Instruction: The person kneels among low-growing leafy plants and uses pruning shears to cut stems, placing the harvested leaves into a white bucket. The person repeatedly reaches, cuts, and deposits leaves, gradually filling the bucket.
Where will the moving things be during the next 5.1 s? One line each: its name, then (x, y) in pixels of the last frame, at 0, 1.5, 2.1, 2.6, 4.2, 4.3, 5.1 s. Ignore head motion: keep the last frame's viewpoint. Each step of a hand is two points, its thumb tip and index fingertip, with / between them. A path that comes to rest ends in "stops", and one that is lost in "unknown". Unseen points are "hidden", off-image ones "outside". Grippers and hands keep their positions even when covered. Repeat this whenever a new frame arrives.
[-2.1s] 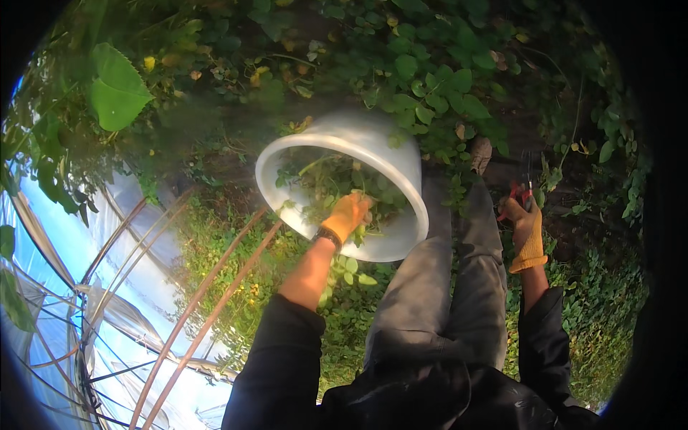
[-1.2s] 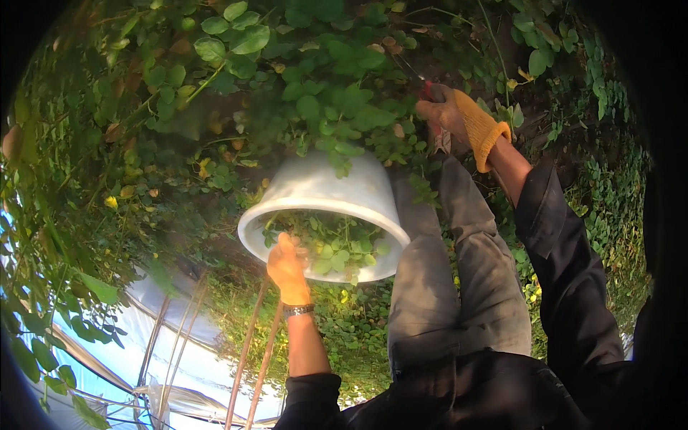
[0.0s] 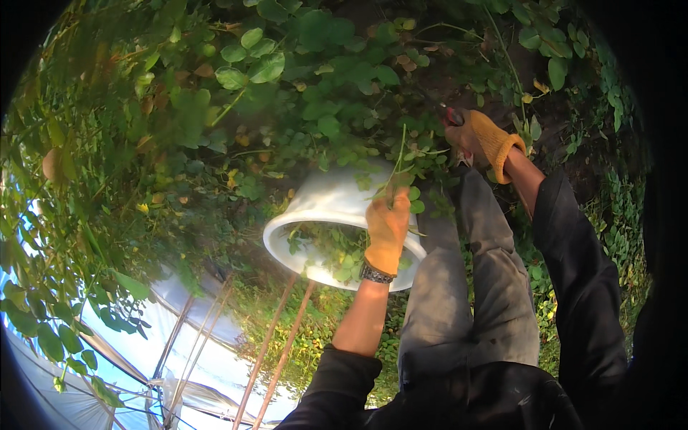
red-handled pruning shears: (448, 114) hidden (429, 172) (452, 186) (414, 33) (416, 31) (411, 24)
white plastic bucket: (344, 229) (344, 229) (344, 229) (344, 229) (344, 229) (344, 229) (330, 232)
bunch of thin green leafy stems: (399, 172) (417, 74) (477, 217) (367, 252) hidden hidden hidden
left hand: (402, 193)/(397, 186) (395, 92)/(383, 81) (453, 214)/(460, 190) (373, 290)/(362, 278) (340, 132)/(314, 119) (338, 153)/(310, 142) (277, 194)/(254, 196)
right hand: (448, 131)/(453, 131) (379, 131)/(357, 123) (442, 174)/(424, 160) (445, 186)/(440, 188) (410, 42)/(405, 47) stops

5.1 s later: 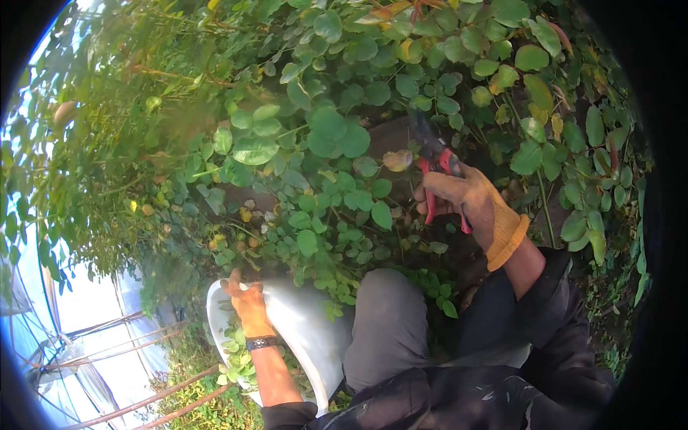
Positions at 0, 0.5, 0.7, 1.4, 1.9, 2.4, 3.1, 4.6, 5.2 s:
red-handled pruning shears: (436, 160) (440, 166) (432, 163) (417, 124) (413, 121) (411, 138) (448, 106) (481, 127) (513, 197)
white plastic bucket: (282, 342) (274, 358) stops
leafy rose sprig: hidden hidden hidden hidden hidden hidden hidden (472, 57) (422, 116)
left hand: (252, 280)/(232, 269) (320, 214)/(308, 178) (368, 114)/(368, 107) (332, 84)/(339, 70) (333, 93)/(340, 78) (308, 104)/(311, 89) (353, 107)/(356, 80) (468, 48)/(457, 21) (416, 97)/(409, 72)
right hand: (430, 178)/(425, 183) (430, 181)/(425, 178) (424, 179)/(418, 181) (410, 133)/(411, 139) (409, 143)/(413, 147) (396, 156)/(404, 157) (438, 114)/(420, 109) (466, 113)/(453, 113) (513, 208)/(488, 179)

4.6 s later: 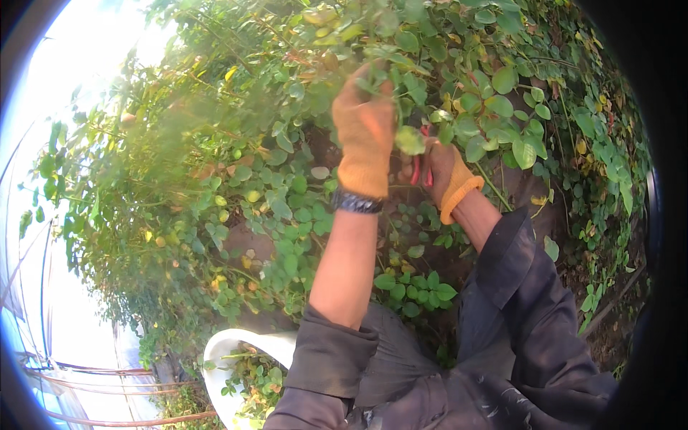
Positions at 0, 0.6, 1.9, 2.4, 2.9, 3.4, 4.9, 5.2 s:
red-handled pruning shears: (421, 145) (452, 181) (391, 208) (447, 171) (452, 171) (442, 197) (438, 198) (436, 206)
leafy rose sprig: (396, 91) (371, 137) (363, 150) (371, 148) (421, 145) (391, 120) (256, 388) (256, 388)
left hand: (389, 86)/(380, 69) (356, 127)/(350, 113) (360, 140)/(349, 122) (368, 137)/(365, 117) (411, 122)/(418, 101) (383, 113)/(391, 89) (204, 370)/(188, 361) (211, 378)/(192, 369)
right hand: (405, 136)/(397, 141) (453, 188)/(430, 177) (378, 223)/(371, 218) (436, 183)/(420, 172) (441, 171)/(424, 165) (429, 204)/(415, 198) (430, 215)/(407, 208) (432, 225)/(405, 216)

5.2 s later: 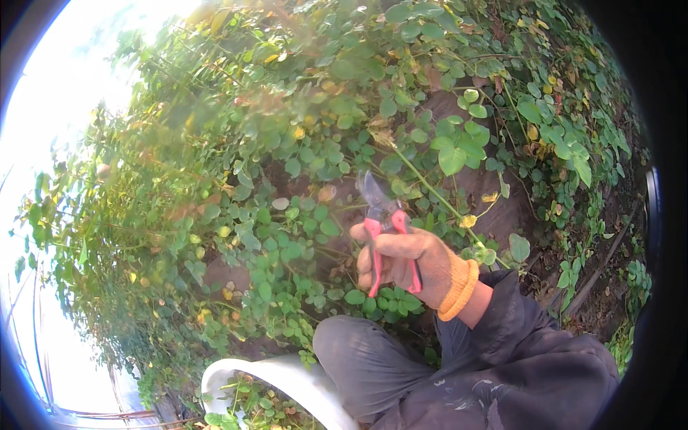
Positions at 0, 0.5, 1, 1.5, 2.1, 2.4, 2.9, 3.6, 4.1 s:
red-handled pruning shears: (385, 219) (515, 101) (471, 167) (513, 142) (470, 84) (460, 121) (463, 125) (432, 137) (430, 135)
left hand: (210, 407)/(191, 400) (207, 400)/(192, 391) (278, 410)/(271, 393) (272, 401)/(260, 390) (226, 415)/(211, 409) (230, 397)/(213, 388) (289, 367)/(280, 352) stops
right hand: (382, 237)/(359, 233) (495, 120)/(487, 98) (458, 176)/(458, 180) (496, 154)/(487, 140) (448, 103)/(435, 85) (452, 120)/(445, 129) (455, 141)/(447, 140) (424, 141)/(437, 153) (419, 140)/(435, 156)

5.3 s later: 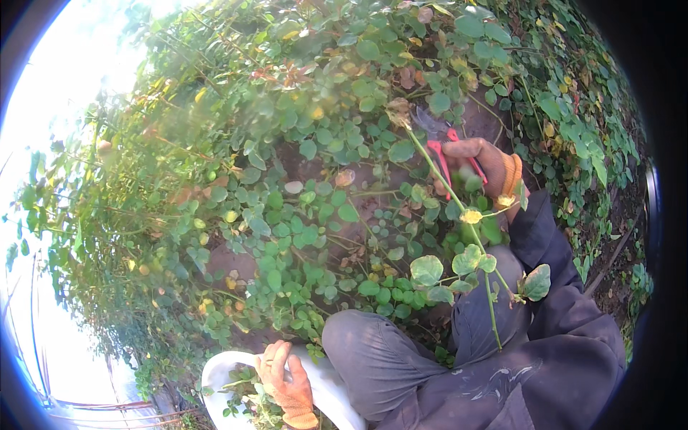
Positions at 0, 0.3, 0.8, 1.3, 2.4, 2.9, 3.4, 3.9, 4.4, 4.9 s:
red-handled pruning shears: (443, 142) (443, 118) (428, 121) (446, 136) (518, 165) (521, 142) (525, 158) (458, 125) (449, 131) (440, 131)
forked rose branch with pale leaves: hidden hidden hidden hidden hidden (457, 110) (436, 167) (424, 176) (385, 187) (375, 178)
left hand: (291, 358)/(289, 347) (292, 358)/(289, 347) (293, 358)/(290, 347) (294, 359)/(290, 347) (467, 86)/(423, 45) (406, 84)/(413, 73) (413, 185)/(412, 173) (401, 197)/(405, 182) (356, 202)/(357, 191) (364, 196)/(361, 185)
right hand: (455, 142)/(431, 145) (450, 105)/(421, 115) (442, 106)/(416, 119) (445, 126)/(431, 136) (504, 175)/(476, 149) (516, 145)/(493, 140) (521, 162)/(502, 161) (467, 140)/(467, 143) (455, 151)/(463, 158) (442, 147)/(447, 152)

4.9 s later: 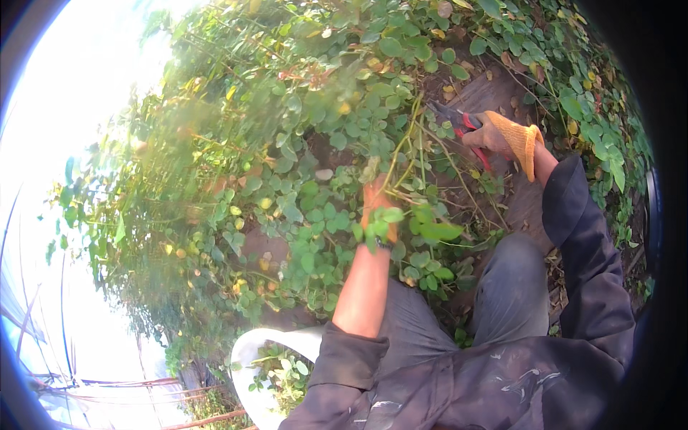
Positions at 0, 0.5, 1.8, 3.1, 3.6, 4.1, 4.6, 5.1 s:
red-handled pruning shears: (464, 124) (488, 133) (514, 158) (457, 177) (460, 167) (461, 192) (502, 102) (473, 69)
forked rose branch with pale leaves: (403, 167) (413, 160) (355, 235) (294, 377) (294, 389) stops
left hand: (392, 183)/(390, 173) (387, 158)/(380, 136) (358, 259)/(350, 212) (308, 398)/(303, 392) (292, 413)/(281, 407) (269, 418)/(264, 404) (239, 407)/(230, 402) (266, 378)/(252, 372)
right hand: (466, 139)/(472, 144) (479, 144)/(479, 149) (500, 173)/(496, 154) (463, 186)/(469, 179) (461, 181)/(464, 175) (474, 207)/(470, 197) (499, 104)/(489, 110) (471, 46)/(463, 53)

